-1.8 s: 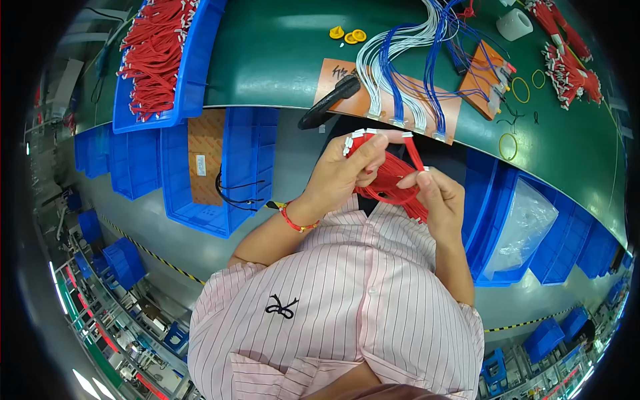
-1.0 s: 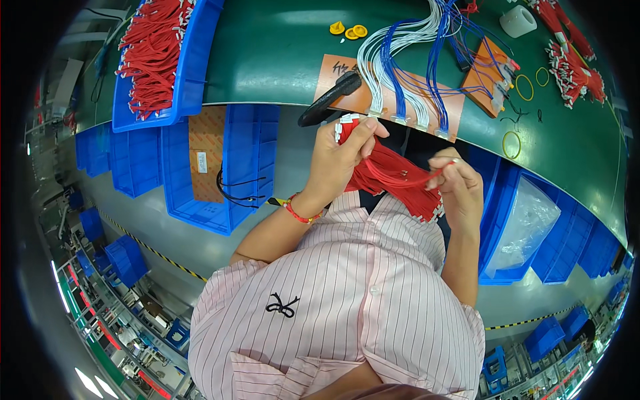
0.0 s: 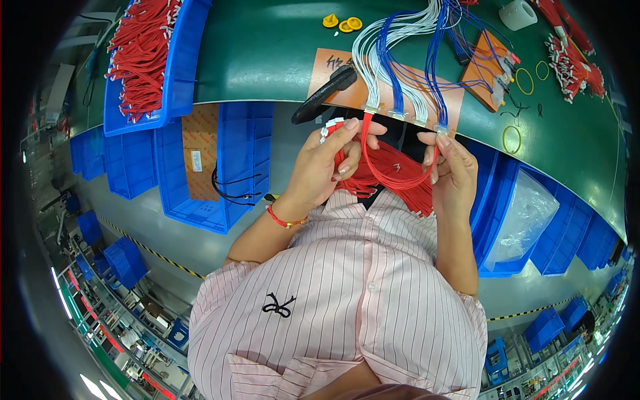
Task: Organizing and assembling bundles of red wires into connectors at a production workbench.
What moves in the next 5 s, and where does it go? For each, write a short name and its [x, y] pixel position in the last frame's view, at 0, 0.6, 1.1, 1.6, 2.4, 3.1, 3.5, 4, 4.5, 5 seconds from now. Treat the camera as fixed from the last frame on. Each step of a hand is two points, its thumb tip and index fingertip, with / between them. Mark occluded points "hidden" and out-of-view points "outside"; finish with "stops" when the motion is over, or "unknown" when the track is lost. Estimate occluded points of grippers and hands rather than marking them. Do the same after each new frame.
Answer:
bundle of red wires with white connectors: [339, 152] [357, 145] [363, 185] [344, 162] [340, 136] [334, 157] [330, 164] [350, 143] [356, 157] [351, 171]
red ribbon cable with white connectors: hidden hidden [391, 132] [394, 157] [402, 164] [395, 177] [398, 187] [400, 186] [406, 188] hidden
left hand: [353, 122]/[381, 132] [371, 110]/[391, 132] [380, 163]/[375, 197] [364, 144]/[381, 130] [370, 115]/[379, 125] [346, 120]/[375, 125] [342, 128]/[371, 132] [370, 111]/[391, 130] [372, 123]/[383, 156] [371, 156]/[388, 151]
right hand: [446, 136]/[423, 137] [382, 148]/[386, 141] [401, 143]/[398, 146] [409, 159]/[406, 161] [434, 176]/[433, 169] [439, 141]/[418, 144] [446, 137]/[420, 140] [416, 146]/[406, 140] [387, 140]/[383, 137] [402, 152]/[390, 158]

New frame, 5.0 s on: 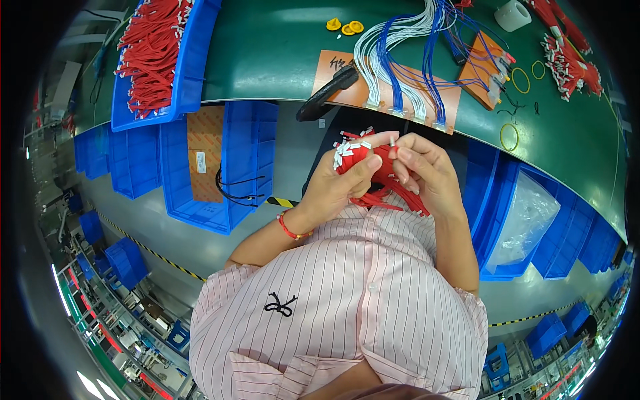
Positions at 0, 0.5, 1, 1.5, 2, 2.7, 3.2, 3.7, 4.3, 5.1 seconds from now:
bundle of red wires with white connectors: [353, 168] [331, 134] [344, 134] [342, 133] [338, 153] [345, 149] [360, 145] [365, 182] [338, 168] [342, 137]
red ribbon cable with white connectors: [396, 160] [408, 156] [390, 179] [391, 178] [393, 178] [397, 185] [402, 180] [411, 171] hidden hidden
red ribbon cable with white connectors: hidden hidden hidden hidden hidden hidden hidden hidden [381, 148] [411, 166]
left hand: [373, 153]/[389, 150] [351, 115]/[368, 130] [370, 116]/[382, 126] [370, 114]/[381, 126] [351, 117]/[380, 127] [359, 114]/[386, 124] [374, 107]/[394, 130] [383, 157]/[385, 184] [363, 156]/[374, 161] [370, 117]/[381, 132]
right hand: [403, 149]/[391, 156] [468, 167]/[459, 161] [427, 151]/[414, 147] [432, 146]/[417, 145] [437, 138]/[420, 139] [446, 136]/[420, 135] [372, 149]/[370, 135] [368, 153]/[370, 140] [376, 140]/[376, 142] [463, 169]/[454, 166]

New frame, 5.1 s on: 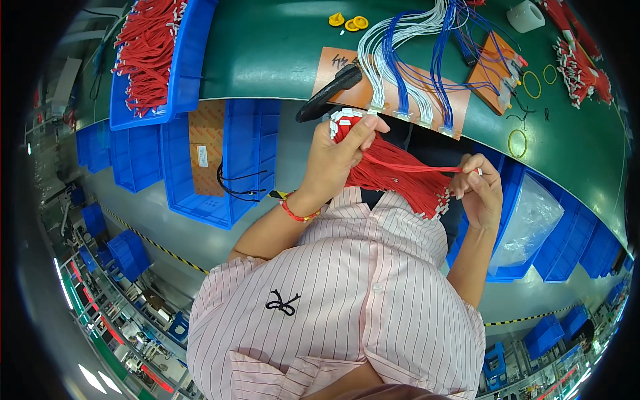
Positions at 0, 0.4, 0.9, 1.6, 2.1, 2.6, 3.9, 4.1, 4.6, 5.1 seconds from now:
bundle of red wires with white connectors: [345, 137] [344, 132] [341, 150] [353, 142] [363, 143] [344, 171] [347, 133] [347, 138] [334, 162] [350, 142]
red ribbon cable with white connectors: [415, 169] [390, 182] [397, 183] [402, 184] [410, 182] hidden hidden hidden hidden hidden
red ribbon cable with white connectors: hidden hidden hidden hidden hidden [398, 161] [398, 174] [398, 173] [399, 182] [402, 187]
left hand: [374, 118]/[385, 133] [374, 115]/[383, 129] [359, 118]/[386, 127] [372, 110]/[395, 127] [375, 113]/[386, 144] [370, 162]/[382, 158] [373, 112]/[388, 125] [365, 113]/[390, 123] [347, 128]/[376, 134] [373, 112]/[395, 127]
right hand: [469, 174]/[460, 170] [436, 151]/[419, 149] [445, 141]/[429, 139] [437, 146]/[419, 143] [359, 144]/[365, 132] [400, 139]/[391, 143] [443, 151]/[427, 145] [443, 144]/[427, 140] [449, 141]/[427, 142] [450, 145]/[429, 140]

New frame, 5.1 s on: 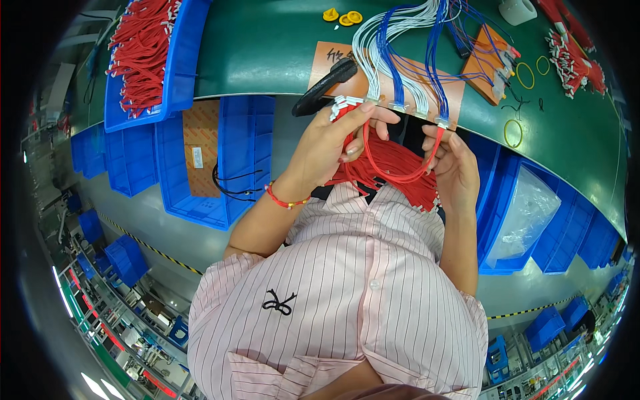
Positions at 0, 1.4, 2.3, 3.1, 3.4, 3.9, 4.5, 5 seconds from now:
bundle of red wires with white connectors: [346, 135] [348, 145] [344, 134] [336, 157] [350, 140] [360, 147] [357, 161] [341, 128]
red ribbon cable with white connectors: hidden [394, 157] [396, 173] [402, 179] [405, 179] [406, 180] hidden hidden
red ribbon cable with white connectors: hidden hidden hidden hidden hidden hidden [404, 158] [417, 159]
left hand: [369, 105]/[391, 120] [368, 118]/[387, 126] [364, 106]/[387, 114] [350, 122]/[380, 127] [370, 103]/[393, 121] [376, 111]/[392, 140] [377, 139]/[395, 133] [369, 109]/[380, 126]
right hand: [446, 136]/[425, 132] [403, 165]/[398, 150] [441, 134]/[422, 135] [450, 130]/[424, 130] [443, 139]/[425, 134] [370, 138]/[372, 137] [392, 148]/[397, 141] [464, 171]/[458, 164]

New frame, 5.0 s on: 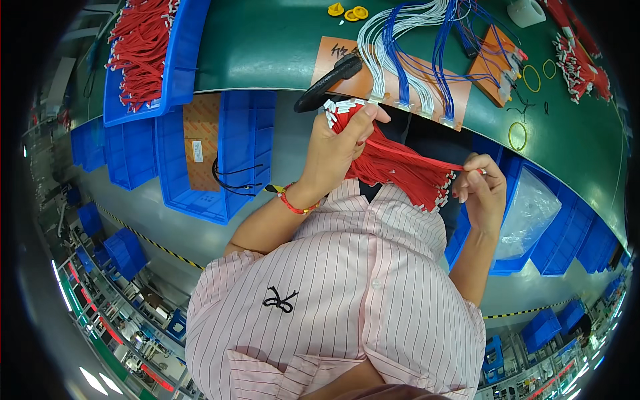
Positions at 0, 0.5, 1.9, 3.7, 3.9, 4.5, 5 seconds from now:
bundle of red wires with white connectors: [343, 126] [343, 122] [348, 137] [347, 151] [343, 141] [341, 126] [343, 131]
red ribbon cable with white connectors: [420, 159] [393, 164] [399, 177] hidden hidden hidden hidden
red ribbon cable with white connectors: hidden hidden hidden [398, 148] [409, 153] [409, 167] [396, 168]
red ribbon cable with white connectors: hidden hidden hidden hidden [468, 171] [483, 171] [459, 142]
left hand: [372, 107]/[383, 124] [371, 105]/[383, 120] [367, 106]/[391, 117] [376, 133]/[390, 132] [367, 115]/[383, 130] [369, 106]/[379, 119] [365, 105]/[386, 109]
right hand: [467, 172]/[461, 165] [439, 140]/[426, 137] [453, 133]/[435, 126] [403, 149]/[387, 142] [447, 166]/[433, 156] [464, 165]/[452, 156] [447, 133]/[433, 129]

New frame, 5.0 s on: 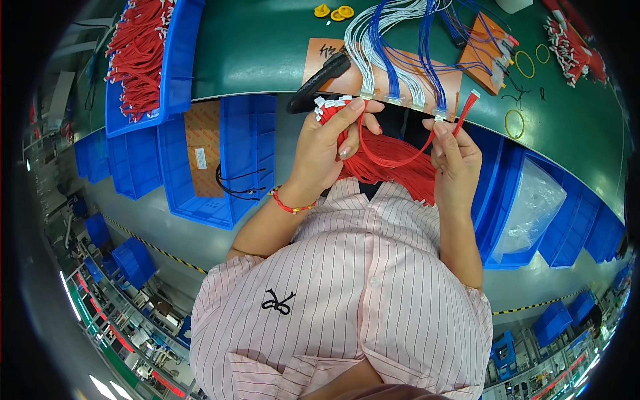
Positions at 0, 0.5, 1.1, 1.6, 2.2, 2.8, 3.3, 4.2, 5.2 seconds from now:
bundle of red wires with white connectors: [337, 130] [333, 148] [337, 124] [347, 148] [337, 134] [338, 123] [336, 140] [346, 131] [310, 203]
red ribbon cable with white connectors: [392, 164] [391, 167] [396, 165] [403, 184] hidden hidden hidden hidden hidden
red ribbon cable with white connectors: [455, 133] [453, 134] [451, 141] [449, 145] [409, 156] [394, 167] [394, 169] [401, 172] hidden
left hand: [356, 102]/[378, 105] [348, 113]/[371, 112] [361, 98]/[378, 113] [371, 125]/[387, 145] [361, 111]/[376, 129] [366, 101]/[380, 112] [351, 107]/[378, 113] [367, 100]/[390, 112] [321, 200]/[340, 204]
right hand: [441, 125]/[428, 123] [447, 124]/[428, 119] [442, 138]/[428, 131] [443, 143]/[421, 149] [451, 163]/[443, 148] [434, 135]/[419, 134] [441, 125]/[425, 125] [448, 124]/[426, 119] [383, 177]/[381, 134]

